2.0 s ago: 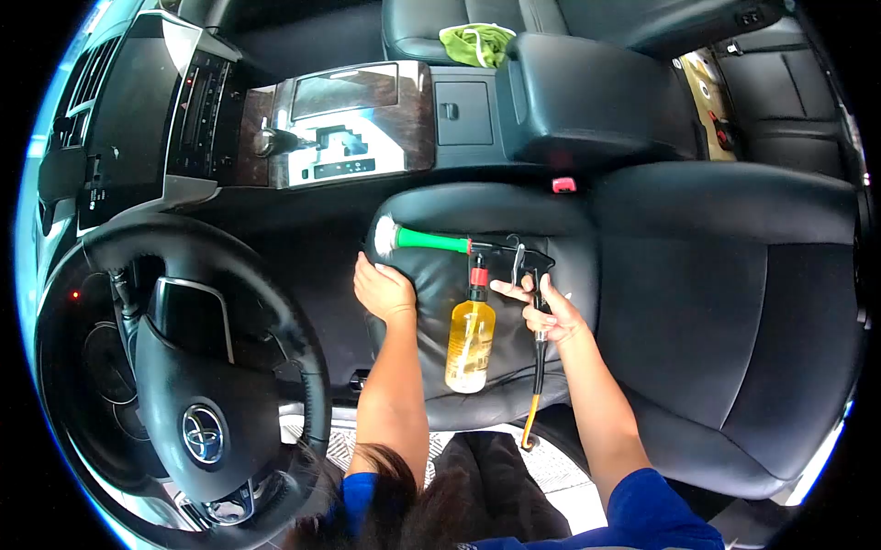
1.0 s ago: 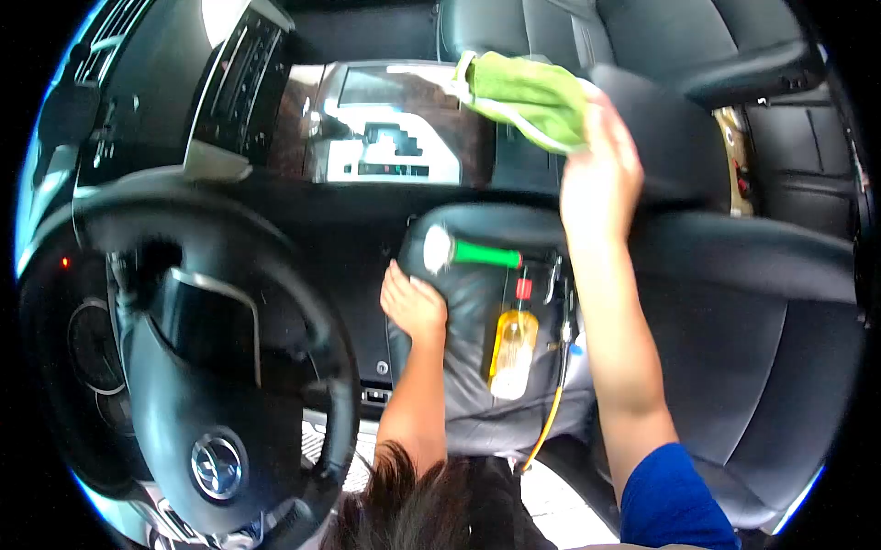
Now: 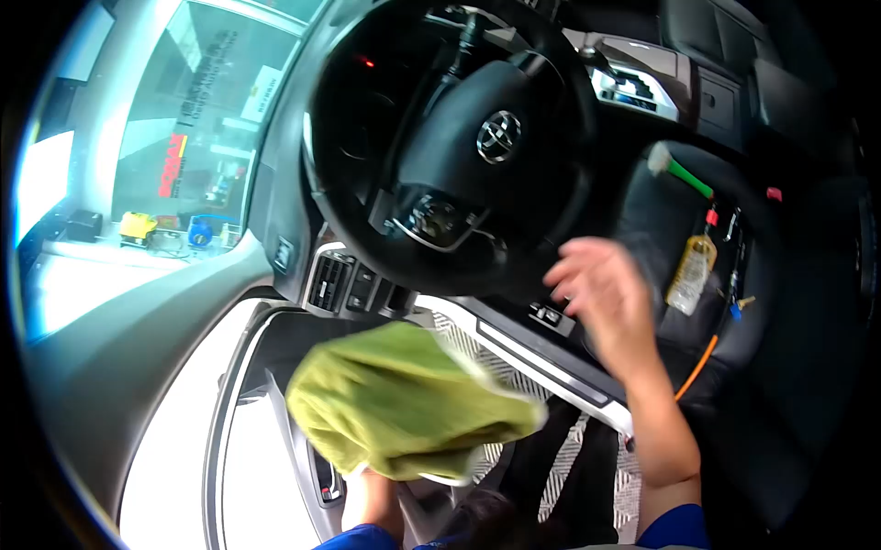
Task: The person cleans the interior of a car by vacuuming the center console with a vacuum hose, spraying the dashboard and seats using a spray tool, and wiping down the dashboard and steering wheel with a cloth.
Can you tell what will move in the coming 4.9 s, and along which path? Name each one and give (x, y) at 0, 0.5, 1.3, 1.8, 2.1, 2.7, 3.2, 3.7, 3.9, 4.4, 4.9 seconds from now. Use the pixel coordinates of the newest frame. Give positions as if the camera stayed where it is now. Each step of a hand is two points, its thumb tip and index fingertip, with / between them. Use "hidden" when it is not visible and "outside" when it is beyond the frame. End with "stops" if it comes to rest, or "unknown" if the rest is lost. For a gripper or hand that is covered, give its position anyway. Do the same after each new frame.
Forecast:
green microfiber cloth: (402, 401) (306, 47) outside outside outside outside outside outside outside outside (288, 87)
left hand: (393, 343)/(414, 325) (323, 39)/(327, 18) outside outside outside outside outside outside outside outside (309, 80)/(299, 70)
right hand: (581, 279)/(576, 254) (651, 176)/(660, 171) (646, 200)/(655, 197) (645, 208)/(656, 205) (644, 211)/(653, 210) (646, 200)/(657, 198) (645, 191)/(656, 187) (649, 193)/(658, 191) (648, 195)/(659, 194) (648, 197)/(658, 194) (646, 178)/(655, 177)

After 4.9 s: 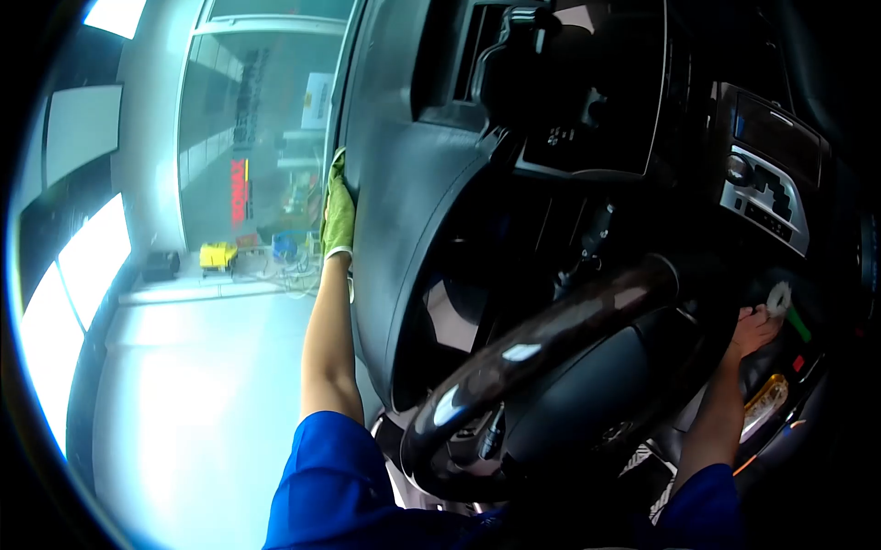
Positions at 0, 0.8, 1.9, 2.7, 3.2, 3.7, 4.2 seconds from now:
green microfiber cloth: (337, 213) (360, 75) (340, 235) (435, 184) (381, 165) (398, 311) (345, 285)
left hand: (361, 192)/(343, 170) (373, 42)/(373, 39) (348, 218)/(345, 194) (480, 219)/(504, 151) (353, 193)/(373, 189) (372, 342)/(353, 296) (352, 296)/(345, 290)

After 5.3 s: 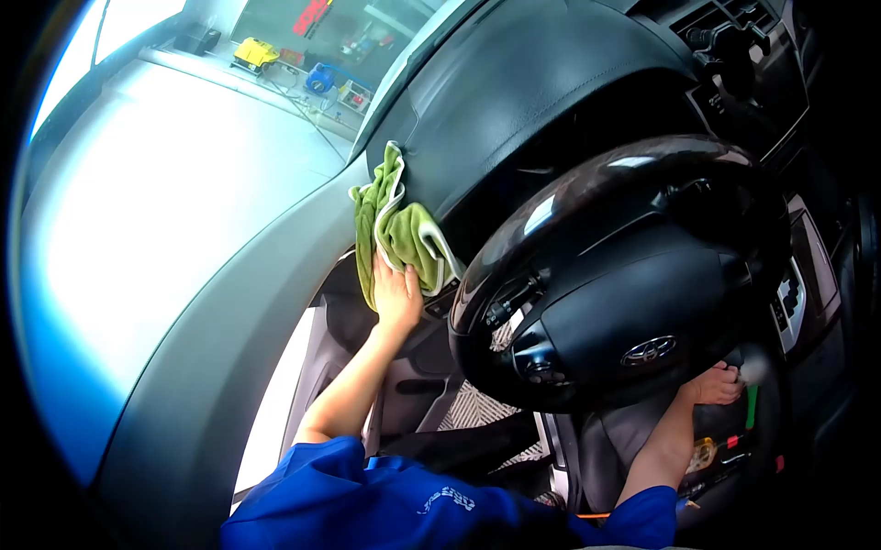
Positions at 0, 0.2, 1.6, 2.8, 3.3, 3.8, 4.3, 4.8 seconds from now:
green microfiber cloth: (396, 227) (402, 196) (589, 176) (644, 153) (537, 172) (428, 284) (633, 179) (608, 189)
left hand: (408, 260)/(392, 233) (401, 199)/(391, 182) (550, 169)/(554, 152) (635, 150)/(633, 150) (554, 212)/(539, 222) (417, 328)/(418, 309) (614, 177)/(605, 205) (594, 216)/(596, 203)

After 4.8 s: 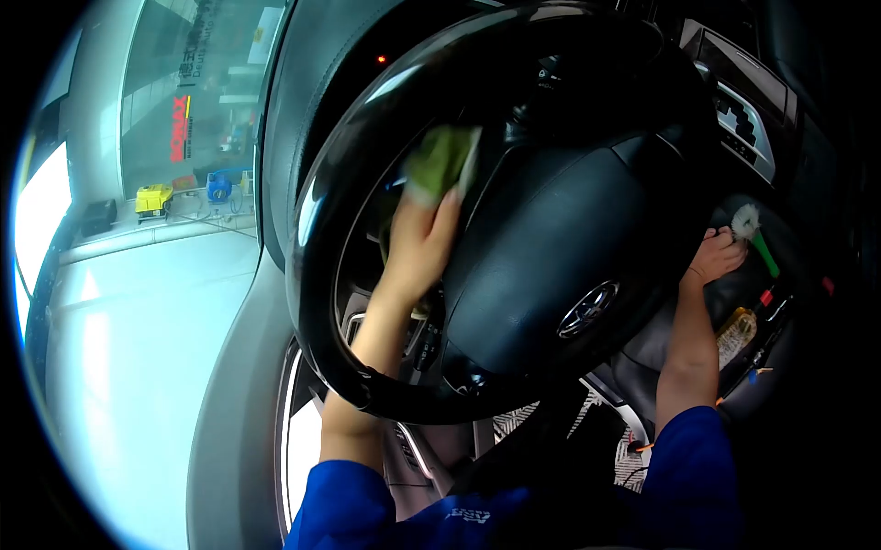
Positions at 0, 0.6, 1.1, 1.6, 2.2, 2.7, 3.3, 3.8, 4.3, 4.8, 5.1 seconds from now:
green microfiber cloth: (440, 162) (482, 125) (597, 86) (615, 91) (454, 115) (515, 127) (442, 234) (442, 234) (470, 151) (564, 111) (473, 169)
left hand: (453, 195)/(453, 176) (458, 126)/(465, 109) (584, 96)/(580, 85) (593, 97)/(601, 53) (376, 99)/(413, 96) (509, 83)/(494, 93) (509, 70)/(513, 68) (482, 27)/(515, 32) (481, 166)/(471, 138) (516, 123)/(521, 85) (418, 286)/(417, 264)

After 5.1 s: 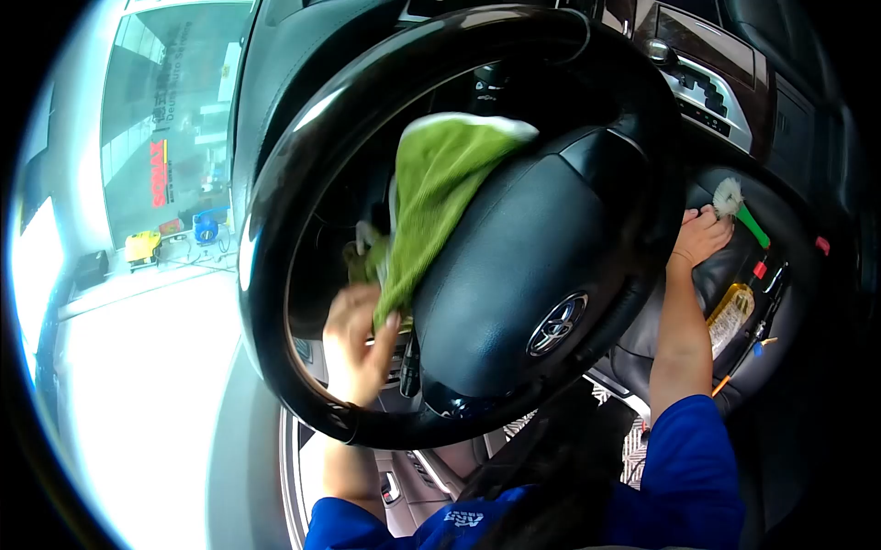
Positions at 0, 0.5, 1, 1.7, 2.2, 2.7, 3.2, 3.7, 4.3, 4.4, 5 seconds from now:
green microfiber cloth: (429, 192) (409, 143) (575, 166) (489, 213) (361, 364) (363, 191) (368, 206) (377, 259) (354, 269) (368, 266) (386, 241)
left hand: (392, 316)/(389, 293) (411, 168)/(399, 132) (538, 242)/(561, 206) (491, 279)/(496, 188) (297, 429)/(294, 406) (394, 135)/(413, 155) (328, 170)/(317, 160) (335, 214)/(318, 213) (376, 271)/(368, 285) (363, 249)/(354, 264) (374, 211)/(367, 228)

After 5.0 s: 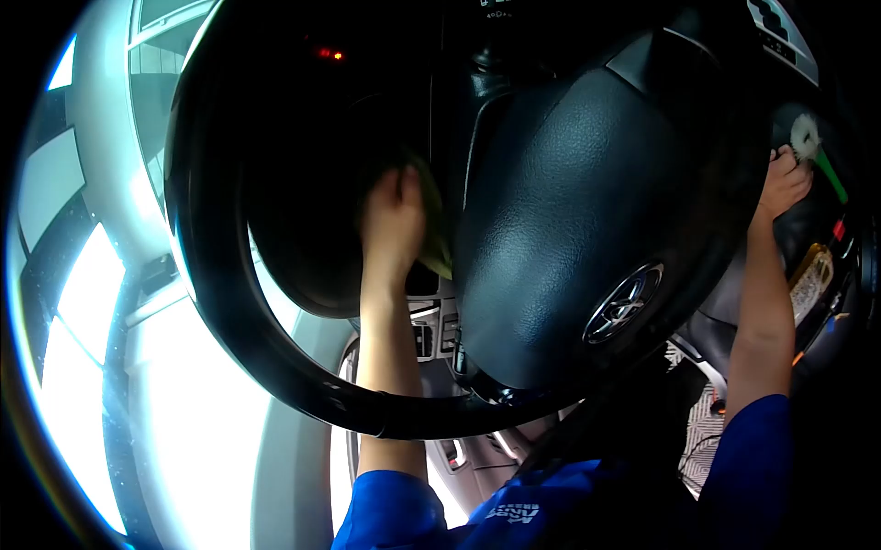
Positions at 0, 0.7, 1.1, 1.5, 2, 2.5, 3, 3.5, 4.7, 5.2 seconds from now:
green microfiber cloth: (424, 206) (392, 230) (384, 181) (391, 284) (412, 324) (411, 351) (429, 373) (404, 376) (532, 288) (499, 318)
left hand: (406, 174)/(406, 193) (350, 320)/(351, 286) (343, 174)/(364, 184) (393, 360)/(354, 349) (321, 299)/(319, 269) (455, 334)/(413, 325) (439, 377)/(417, 368) (400, 361)/(360, 356) (479, 266)/(496, 247) (476, 312)/(484, 292)
right hand: (778, 144)/(785, 150) (780, 140)/(788, 153) (778, 140)/(787, 150) (777, 132)/(785, 140) (751, 175)/(765, 151) (702, 293)/(726, 276) (701, 309)/(727, 272) (689, 465)/(718, 433) (616, 528)/(636, 513) (638, 537)/(653, 523)

